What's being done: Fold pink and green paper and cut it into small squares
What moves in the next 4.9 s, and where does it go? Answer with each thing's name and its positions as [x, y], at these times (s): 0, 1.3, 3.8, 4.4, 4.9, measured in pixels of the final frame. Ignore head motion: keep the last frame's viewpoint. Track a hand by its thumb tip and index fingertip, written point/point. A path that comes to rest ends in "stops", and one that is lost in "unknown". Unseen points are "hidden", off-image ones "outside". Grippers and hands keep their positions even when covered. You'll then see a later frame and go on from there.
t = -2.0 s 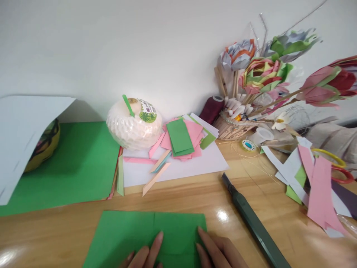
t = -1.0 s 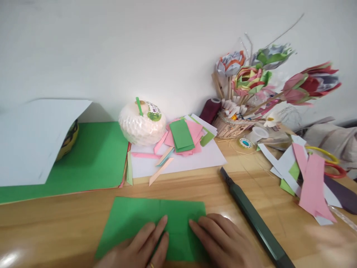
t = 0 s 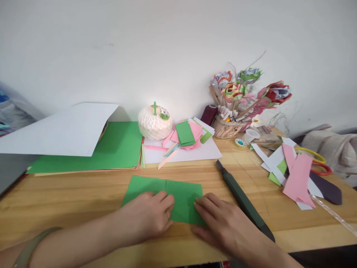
large green paper sheet: [162, 199] [167, 191] [167, 192] [163, 192] [164, 193]
small green paper rectangle: [184, 194] hidden [187, 185] [182, 186] [181, 185]
left hand: [170, 218]/[167, 212] [168, 201]/[168, 206] [162, 198]/[178, 200] [128, 198]/[144, 195] [118, 200]/[130, 196]
right hand: [195, 222]/[198, 216] [198, 206]/[197, 210] [179, 238]/[186, 204] [184, 235]/[186, 205] [184, 236]/[184, 204]

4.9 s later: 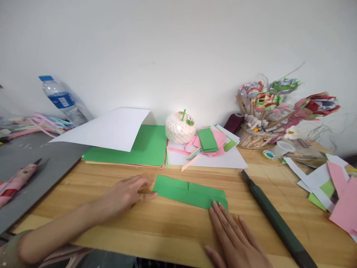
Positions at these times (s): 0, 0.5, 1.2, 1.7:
large green paper sheet: [189, 195] [191, 195] [185, 191] [200, 206]
small green paper rectangle: [206, 191] [212, 170] [218, 144] [209, 141]
left hand: [148, 194]/[156, 193] [143, 190]/[153, 197] [159, 198]/[167, 189] [173, 223]/[197, 216]
right hand: [208, 242]/[209, 209] [228, 203]/[222, 192] [230, 152]/[230, 163] [244, 176]/[241, 164]

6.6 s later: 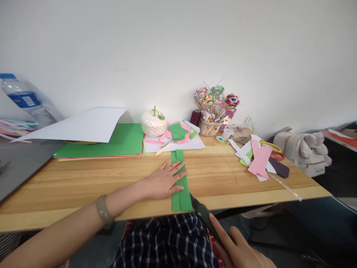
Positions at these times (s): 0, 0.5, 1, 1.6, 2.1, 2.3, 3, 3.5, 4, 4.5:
dark green utility knife: hidden [204, 206] [200, 196] [199, 203] [198, 202] [198, 199] [196, 187] [193, 177] [206, 169] [231, 165]

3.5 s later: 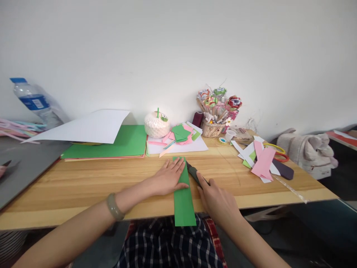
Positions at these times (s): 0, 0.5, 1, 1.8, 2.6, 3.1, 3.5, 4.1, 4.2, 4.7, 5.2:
large green paper sheet: [183, 193] [183, 193] [183, 191] [182, 192] [180, 192] [186, 170] [187, 177] [188, 184] [188, 185] [187, 189] [188, 189]
dark green utility knife: [197, 178] [210, 170] [234, 167] stops
narrow green paper strip: hidden hidden hidden [344, 133] [267, 158] stops
right hand: [202, 189]/[198, 173] [215, 180]/[212, 167] [201, 190]/[199, 173] outside [193, 225]/[179, 215] [191, 167]/[193, 172] [190, 167]/[194, 168] [190, 172]/[190, 176] [190, 173]/[191, 178] [193, 179]/[197, 186] [194, 179]/[197, 185]

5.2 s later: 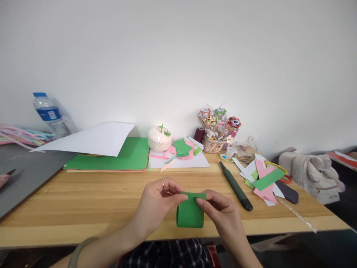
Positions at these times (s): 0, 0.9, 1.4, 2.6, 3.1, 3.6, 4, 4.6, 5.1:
large green paper sheet: [190, 211] [191, 212] [191, 212] [179, 201] [179, 197] [178, 200] [178, 201] [175, 206] [180, 206]
dark green utility knife: [236, 187] [236, 187] [236, 187] [236, 187] [236, 187] [236, 187] [236, 187] [230, 180] [222, 194]
left hand: [188, 195]/[180, 193] [186, 196]/[180, 196] [185, 197]/[180, 198] [184, 261]/[183, 223] [178, 230]/[181, 222] [179, 233]/[182, 220] [180, 241]/[182, 221] [170, 200]/[178, 197] [183, 210]/[191, 198]
right hand: [196, 199]/[199, 207] [196, 203]/[201, 211] [195, 203]/[200, 212] [189, 219]/[179, 212] [173, 227]/[168, 202] [185, 196]/[179, 181] [184, 193]/[178, 180] [228, 183]/[232, 175] [231, 209]/[223, 191]

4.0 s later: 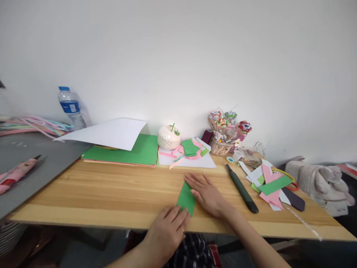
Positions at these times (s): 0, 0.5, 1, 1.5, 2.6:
dark green utility knife: [242, 189] [237, 183] [230, 195] [219, 231] [216, 220]
left hand: [188, 234]/[190, 217] [180, 195]/[188, 193] [191, 206]/[199, 196] [190, 204]/[199, 192] [189, 204]/[196, 190]
right hand: [192, 191]/[186, 178] [235, 185]/[239, 178] [238, 210]/[231, 193] [250, 263]/[219, 230] [237, 240]/[215, 217]

